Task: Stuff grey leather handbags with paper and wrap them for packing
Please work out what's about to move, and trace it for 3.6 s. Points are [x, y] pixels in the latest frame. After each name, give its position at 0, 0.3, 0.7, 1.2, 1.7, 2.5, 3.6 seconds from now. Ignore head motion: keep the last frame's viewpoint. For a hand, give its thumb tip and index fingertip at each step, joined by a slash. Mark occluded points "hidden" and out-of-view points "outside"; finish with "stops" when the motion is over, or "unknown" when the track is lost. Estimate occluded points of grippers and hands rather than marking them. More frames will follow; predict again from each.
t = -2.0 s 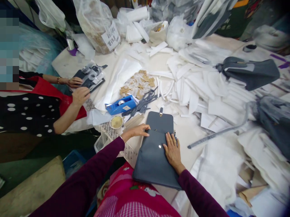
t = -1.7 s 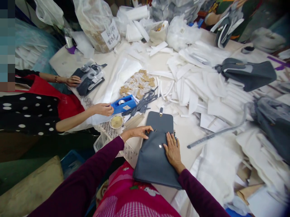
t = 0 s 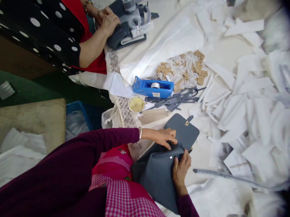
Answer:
grey leather handbag with buckle flap: [165, 164] [165, 163] [165, 162] [165, 162] [167, 166] [169, 169] [167, 166]
left hand: [171, 152]/[172, 147] [174, 154]/[170, 147] [171, 144]/[168, 141] [165, 136]/[162, 138] [166, 148]/[164, 134] [174, 150]/[168, 145] [164, 140]/[166, 144]
right hand: [177, 158]/[186, 150] [176, 158]/[186, 150] [176, 157]/[185, 150] [176, 158]/[172, 148] [178, 160]/[176, 150] [181, 158]/[186, 150] [172, 157]/[174, 148]

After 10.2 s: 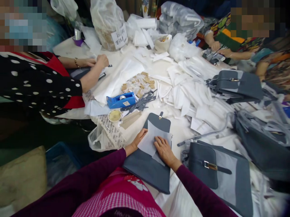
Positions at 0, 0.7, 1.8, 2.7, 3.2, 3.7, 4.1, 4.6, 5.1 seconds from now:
grey leather handbag with buckle flap: [152, 156] [150, 154] [151, 150] [155, 135] [154, 137] [152, 151] [152, 154] [151, 153] [150, 162]
translucent white wrapping sheet: [155, 142] [155, 142] [153, 146] [153, 142] [154, 143] [154, 148] [155, 151] [155, 149] [152, 154]
narrow white padding strip: hidden hidden hidden hidden [164, 93] [155, 126] hidden hidden hidden
left hand: [148, 133]/[151, 133] [146, 136]/[146, 127] [157, 134]/[153, 132] [155, 141]/[159, 136] [156, 145]/[159, 137] [157, 144]/[157, 134] [157, 144]/[157, 133] [158, 144]/[157, 135] [153, 148]/[154, 139]
right hand: [158, 147]/[154, 145] [147, 145]/[151, 133] [158, 135]/[163, 134] [164, 138]/[161, 140] [161, 98]/[161, 95] [166, 132]/[163, 130] [164, 136]/[160, 137] [161, 118]/[163, 116] [158, 147]/[156, 145]

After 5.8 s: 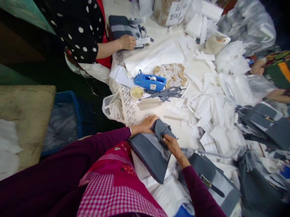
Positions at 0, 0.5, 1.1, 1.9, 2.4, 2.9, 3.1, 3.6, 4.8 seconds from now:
grey leather handbag with buckle flap: [153, 149] [151, 149] [153, 145] [162, 150] [165, 151] [164, 150] [171, 153] [162, 150] [162, 148]
translucent white wrapping sheet: [156, 143] [154, 142] [152, 137] [161, 145] [166, 148] [167, 149] [169, 149] [158, 142] [159, 145]
left hand: [157, 135]/[159, 119] [155, 134]/[160, 121] [153, 132]/[159, 120] [151, 131]/[161, 131] [158, 142]/[167, 140] [159, 137]/[170, 138] [160, 138]/[169, 137] [161, 137]/[165, 136] [154, 138]/[160, 141]
right hand: [163, 139]/[165, 143] [161, 139]/[162, 143] [159, 139]/[156, 138] [173, 153]/[173, 147] [162, 162]/[160, 162] [169, 162]/[168, 159] [178, 157]/[179, 148] [166, 143]/[165, 134] [159, 138]/[162, 137]

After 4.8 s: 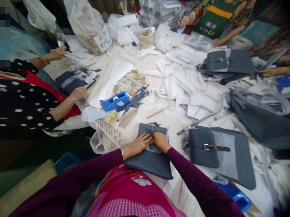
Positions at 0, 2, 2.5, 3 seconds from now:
grey leather handbag with buckle flap: [150, 151] [145, 101] [140, 78] [153, 75]
right hand: [151, 141]/[153, 138] [151, 93]/[149, 90] unknown

